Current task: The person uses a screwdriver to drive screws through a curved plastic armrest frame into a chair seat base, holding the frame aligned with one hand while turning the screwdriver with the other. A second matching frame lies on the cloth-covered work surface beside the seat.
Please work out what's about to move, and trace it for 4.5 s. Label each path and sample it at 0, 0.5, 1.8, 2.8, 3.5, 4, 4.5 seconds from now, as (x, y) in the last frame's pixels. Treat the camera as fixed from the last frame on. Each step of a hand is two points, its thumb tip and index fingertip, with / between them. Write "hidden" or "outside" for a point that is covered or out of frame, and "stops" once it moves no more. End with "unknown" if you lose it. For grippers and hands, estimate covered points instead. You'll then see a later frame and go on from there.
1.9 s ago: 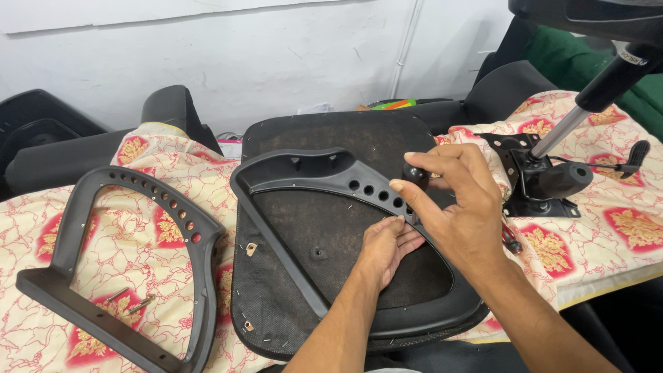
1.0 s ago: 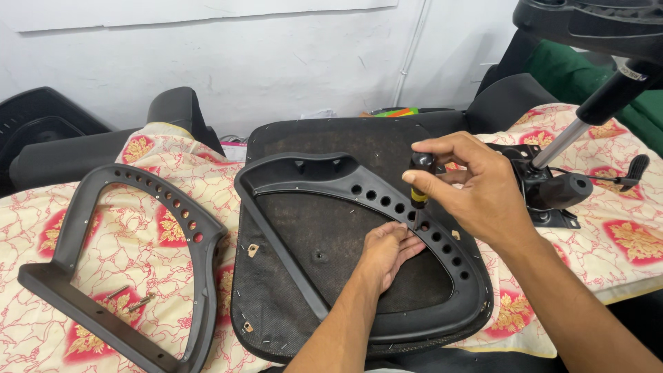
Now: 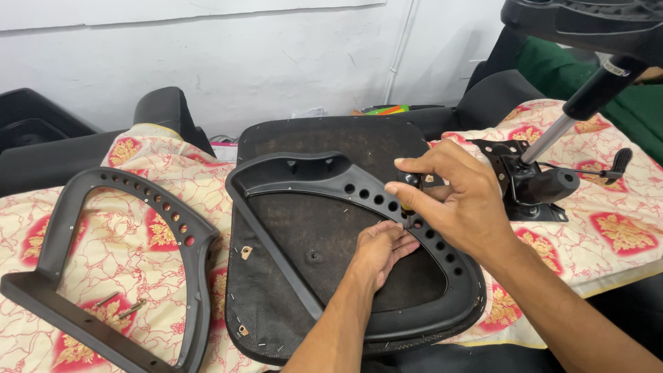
black and yellow screwdriver: (409, 193) (415, 186) (415, 192) (420, 184) (418, 181) (431, 184) (427, 187)
right hand: (396, 188)/(401, 165) (400, 176)/(405, 149) (406, 190)/(407, 164) (406, 187)/(419, 162) (412, 182)/(416, 156) (417, 183)/(433, 159) (411, 188)/(434, 162)

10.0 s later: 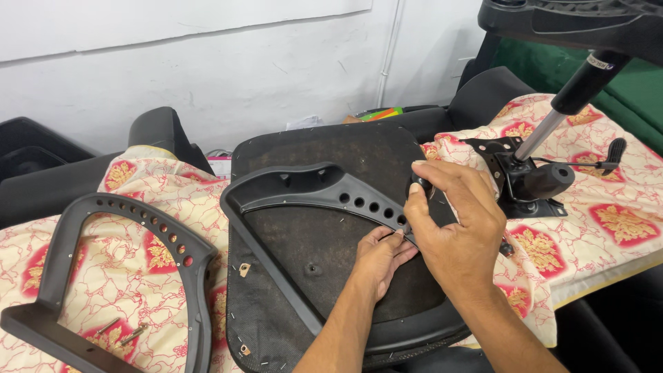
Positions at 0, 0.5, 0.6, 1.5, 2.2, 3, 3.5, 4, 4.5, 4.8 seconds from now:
right hand: (414, 189)/(419, 167) (398, 199)/(417, 175) (406, 188)/(417, 167) (428, 169)/(422, 146) (433, 172)/(430, 148) (427, 177)/(433, 153) (429, 177)/(429, 153) (419, 180)/(432, 155) (429, 170)/(437, 149) (427, 171)/(430, 147)

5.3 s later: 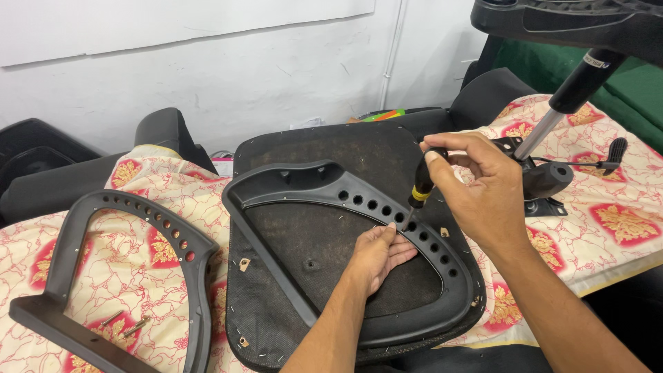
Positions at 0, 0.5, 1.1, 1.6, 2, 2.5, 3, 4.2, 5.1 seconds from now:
black and yellow screwdriver: (423, 184) (422, 185) (429, 186) (421, 192) (430, 189) (458, 184) (451, 187) (462, 190) (488, 184)
black curved plastic armrest frame: (351, 201) (351, 202) (354, 201) (352, 201) (353, 200) (351, 201) (356, 202) (357, 201) (398, 216)
left hand: (392, 223)/(404, 234) (393, 224)/(403, 235) (393, 223)/(405, 236) (393, 221)/(402, 234) (393, 221)/(403, 233) (390, 221)/(403, 234) (392, 236)/(388, 225) (355, 206)/(358, 213) (400, 229)/(394, 230)
right hand: (429, 158)/(426, 139) (435, 166)/(431, 144) (431, 164)/(441, 143) (413, 181)/(430, 154) (427, 178)/(443, 148) (463, 169)/(485, 139) (459, 170)/(482, 145) (469, 176)/(490, 152) (501, 168)/(540, 139)

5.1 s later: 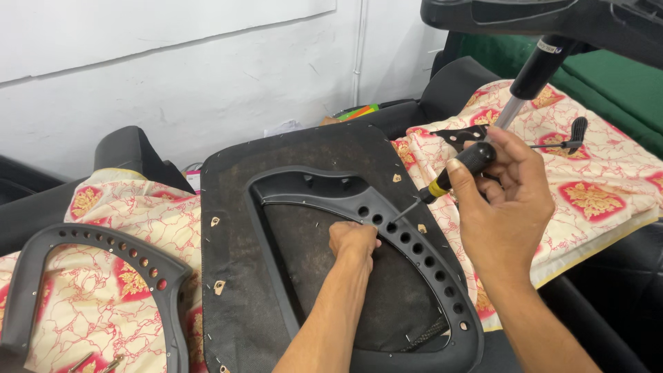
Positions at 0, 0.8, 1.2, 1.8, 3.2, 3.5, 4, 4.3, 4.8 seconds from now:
black and yellow screwdriver: (444, 182) (414, 185) (418, 187) (419, 189) (365, 176) (354, 180) (347, 185) (347, 187) (361, 178)
small silver screw: hidden hidden (343, 233) (332, 227) (362, 220) stops
left hand: (373, 230)/(368, 232) (356, 264)/(340, 257) (351, 243)/(329, 239) (337, 226)/(325, 230) (355, 219)/(358, 220) stops
right hand: (455, 165)/(489, 133) (419, 167)/(438, 137) (418, 174)/(437, 145) (419, 175)/(437, 147) (359, 164)/(368, 132) (342, 167)/(352, 136) (334, 169)/(335, 148) (336, 170)/(330, 154) (363, 159)/(352, 148)

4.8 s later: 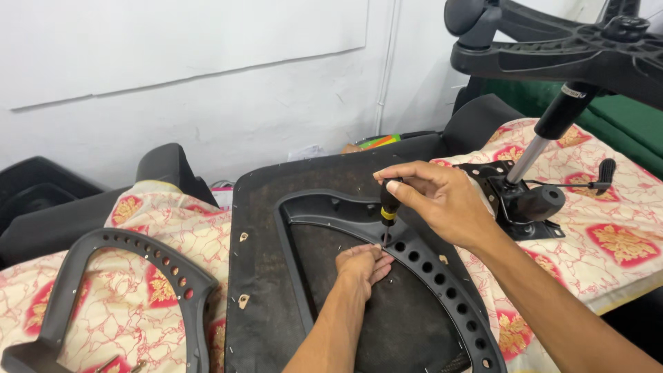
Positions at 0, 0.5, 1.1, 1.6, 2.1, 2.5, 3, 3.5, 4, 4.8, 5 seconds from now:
black and yellow screwdriver: (390, 206) (387, 209) (391, 218) (384, 219) (380, 213) (382, 205) (363, 205) (366, 201) (365, 199) (375, 201) (375, 206)
small silver screw: (382, 248) (379, 247) (381, 246) (380, 245) (379, 244) (382, 243) (384, 244) (384, 243) (354, 233) (357, 239) (358, 239)
right hand: (393, 189)/(382, 178) (387, 194)/(380, 177) (386, 193)/(396, 177) (382, 194)/(389, 177) (379, 192)/(384, 173) (382, 185)/(392, 172) (362, 187)/(371, 174) (366, 183)/(377, 168) (367, 181)/(369, 162) (383, 180)/(378, 163) (377, 183)/(382, 170)

